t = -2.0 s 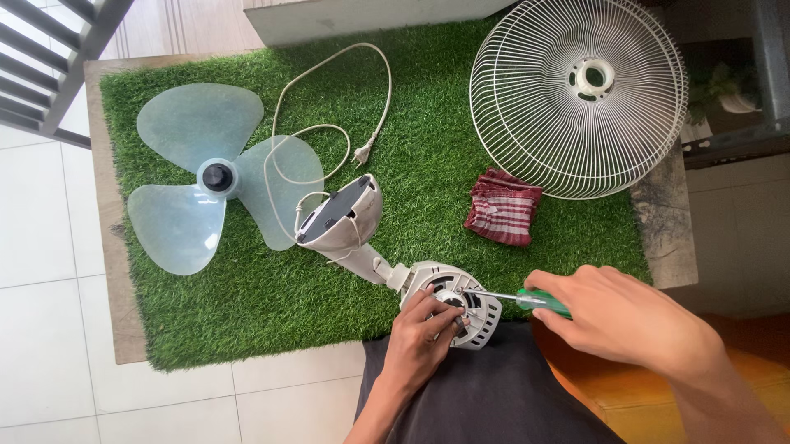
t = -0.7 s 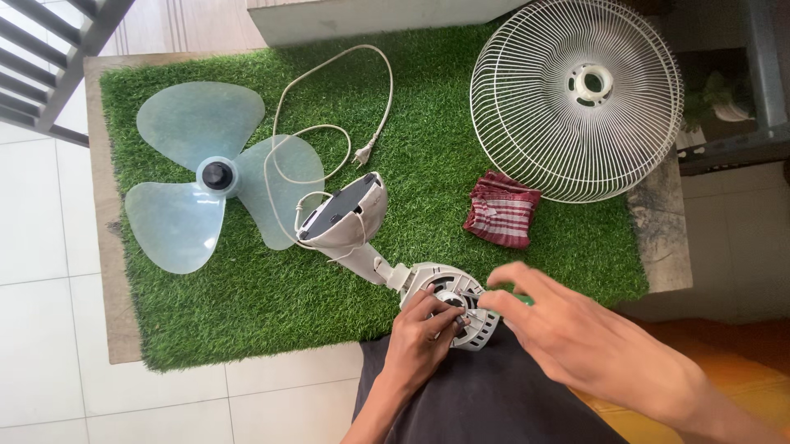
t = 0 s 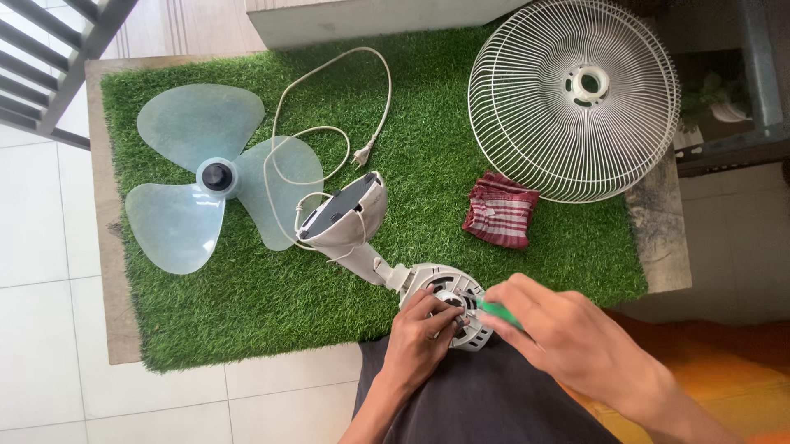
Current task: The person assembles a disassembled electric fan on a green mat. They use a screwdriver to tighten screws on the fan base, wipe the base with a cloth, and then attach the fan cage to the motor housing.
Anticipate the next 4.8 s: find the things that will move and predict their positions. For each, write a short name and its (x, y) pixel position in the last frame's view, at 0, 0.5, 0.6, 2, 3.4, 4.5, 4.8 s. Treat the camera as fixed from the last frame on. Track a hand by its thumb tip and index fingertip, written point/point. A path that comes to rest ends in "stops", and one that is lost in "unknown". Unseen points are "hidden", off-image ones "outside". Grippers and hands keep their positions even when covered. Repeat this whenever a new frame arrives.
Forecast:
green-handled screwdriver: (491, 308) (491, 312) (491, 302) (486, 299) (508, 290) (486, 279) (506, 302)
right hand: (493, 328)/(494, 297) (490, 332)/(480, 301) (476, 320)/(483, 291) (465, 322)/(466, 303) (463, 294)/(482, 288) (477, 303)/(473, 286) (452, 313)/(478, 293)

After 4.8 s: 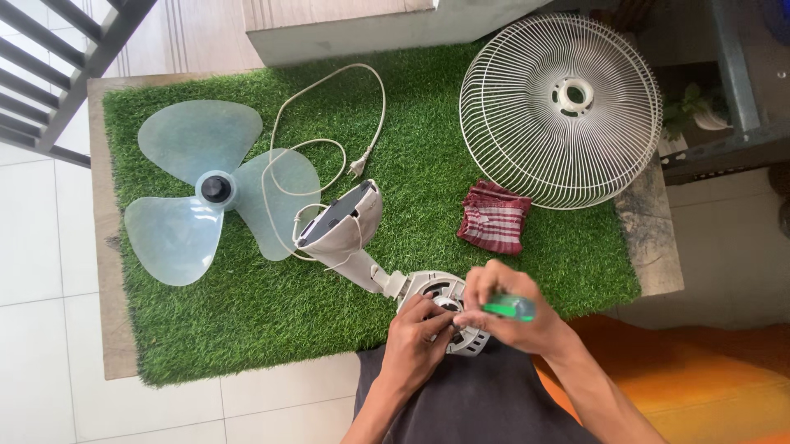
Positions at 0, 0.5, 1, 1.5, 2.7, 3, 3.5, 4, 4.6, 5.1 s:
green-handled screwdriver: (501, 307) (492, 306) (503, 300) (496, 309) (500, 303) (495, 300) (492, 301) (495, 307) (484, 298) (493, 305)
right hand: (449, 319)/(473, 299) (457, 334)/(466, 314) (460, 304)/(480, 295) (452, 324)/(477, 301) (460, 319)/(464, 312) (469, 323)/(463, 293) (479, 326)/(463, 304) (469, 326)/(462, 304) (468, 317)/(463, 293) (473, 328)/(484, 288)

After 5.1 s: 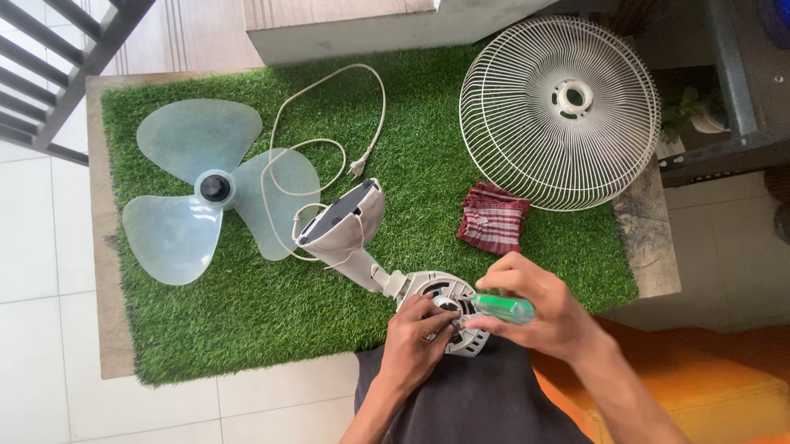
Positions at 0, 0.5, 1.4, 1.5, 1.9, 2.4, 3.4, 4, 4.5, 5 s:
green-handled screwdriver: (494, 306) (479, 299) (473, 301) (470, 301) (476, 299) (479, 303) (511, 308) (561, 261) (551, 288) (551, 288)
left hand: (452, 326)/(458, 312) (454, 327)/(455, 311) (453, 327)/(456, 313) (453, 328)/(456, 314) (453, 327)/(457, 313) (450, 326)/(455, 310) (449, 324)/(452, 307) (453, 334)/(456, 303) (351, 260)/(343, 250) (359, 262)/(355, 265)
right hand: (473, 328)/(484, 289) (482, 326)/(481, 307) (495, 332)/(492, 310) (489, 330)/(496, 310) (512, 330)/(484, 304) (516, 330)/(484, 308) (511, 310)/(516, 290) (573, 290)/(578, 281) (501, 296)/(504, 267) (458, 320)/(456, 280)

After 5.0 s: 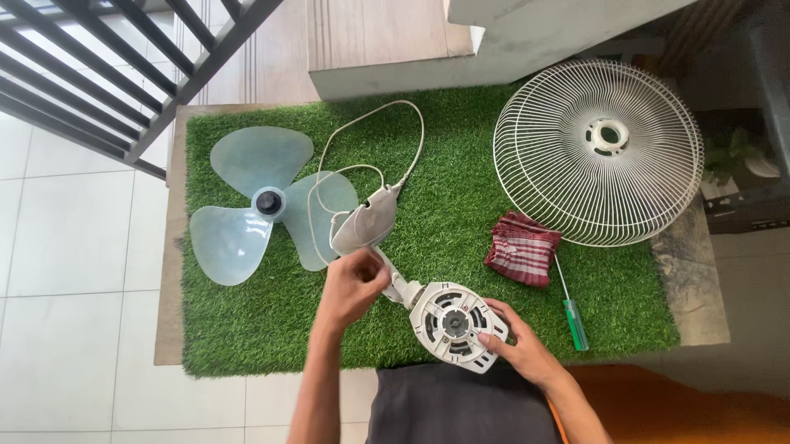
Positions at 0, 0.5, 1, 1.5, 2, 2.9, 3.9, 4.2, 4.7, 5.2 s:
red plaid cloth: (522, 249) (522, 249) (522, 249) (519, 250) (517, 247) (497, 326) (493, 344) (500, 427) (488, 343) (467, 378)
left hand: (386, 270)/(383, 273) (218, 62)/(240, 28) (318, 256)/(322, 244) (389, 311)/(360, 302) (415, 329)/(404, 314) (413, 312)/(407, 302) (409, 307)/(407, 301) (416, 308)/(407, 297) (441, 340)/(410, 311) (427, 334)/(410, 307)
right hand: (480, 338)/(481, 301) (484, 342)/(486, 304) (479, 342)/(478, 303) (536, 272)/(559, 260) (529, 253)/(522, 241) (528, 317)/(492, 315) (530, 351)/(497, 357) (545, 403)/(510, 403) (491, 321)/(507, 286) (490, 404)/(457, 348)

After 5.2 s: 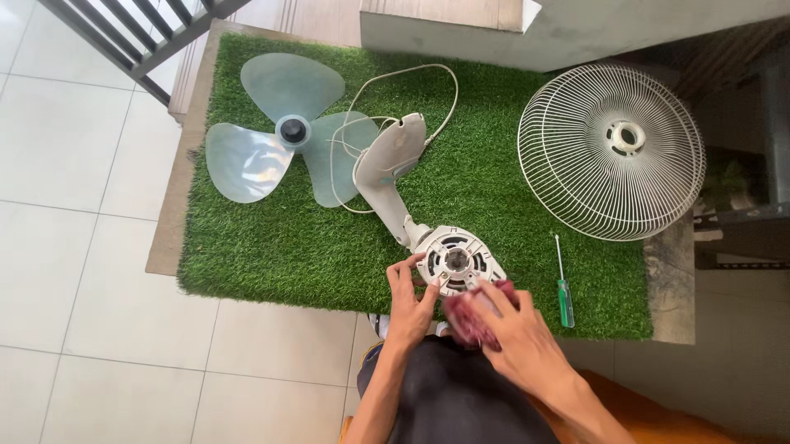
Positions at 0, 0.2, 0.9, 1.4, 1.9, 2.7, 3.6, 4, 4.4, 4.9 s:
red plaid cloth: (476, 313) (497, 275) (398, 252) (427, 311) (432, 308) (473, 225) (445, 237) (475, 238) (448, 252) (436, 228)
white fan body with motor housing, base and cord: (416, 234) (418, 232) (414, 226) (424, 236) (417, 233) (414, 237) (428, 249) (434, 247) (425, 239) (450, 240)
left hand: (437, 282)/(424, 256) (431, 286)/(424, 256) (451, 312)/(418, 266) (459, 294)/(425, 252) (456, 294)/(424, 247) (486, 296)/(408, 266) (495, 328)/(426, 286) (496, 328)/(427, 289) (498, 327)/(428, 289) (523, 303)/(462, 262)
right hand: (487, 350)/(466, 294) (494, 307)/(493, 263) (412, 267)/(407, 235) (452, 325)/(436, 292) (450, 322)/(422, 298) (474, 238)/(467, 220) (474, 234)/(441, 244) (487, 239)/(462, 228) (465, 254)/(436, 245) (458, 231)/(429, 235)

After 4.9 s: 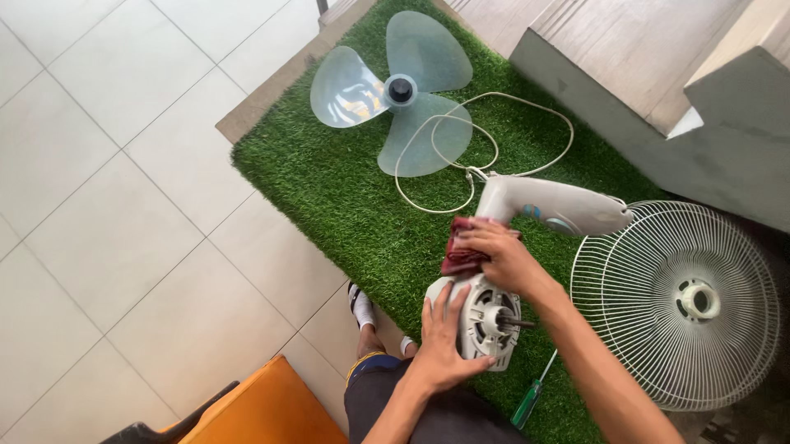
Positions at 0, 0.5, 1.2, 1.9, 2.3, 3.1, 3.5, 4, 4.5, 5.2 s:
red plaid cloth: (465, 245) (516, 238) (523, 280) (453, 264) (444, 252) (425, 279) (434, 364) (458, 336) (465, 365) (495, 320)
white fan body with motor housing, base and cord: (470, 264) (503, 269) (500, 274) (464, 233) (466, 228) (474, 235) (474, 229) (474, 235) (478, 242) (489, 216)
left hand: (492, 365)/(466, 289) (507, 378)/(494, 303) (481, 338)/(458, 281) (412, 265)/(408, 233) (387, 247)/(400, 238) (384, 242)/(399, 239) (390, 283)/(410, 224) (428, 328)/(483, 271) (491, 320)/(491, 309) (457, 220)/(460, 230)
right hand: (483, 262)/(455, 246) (536, 262)/(512, 237) (526, 288)/(532, 269) (455, 292)/(438, 267) (447, 276)/(433, 247) (406, 306)/(388, 297) (445, 371)/(455, 350) (464, 338)/(477, 326) (474, 369)/(476, 361) (492, 331)/(514, 320)

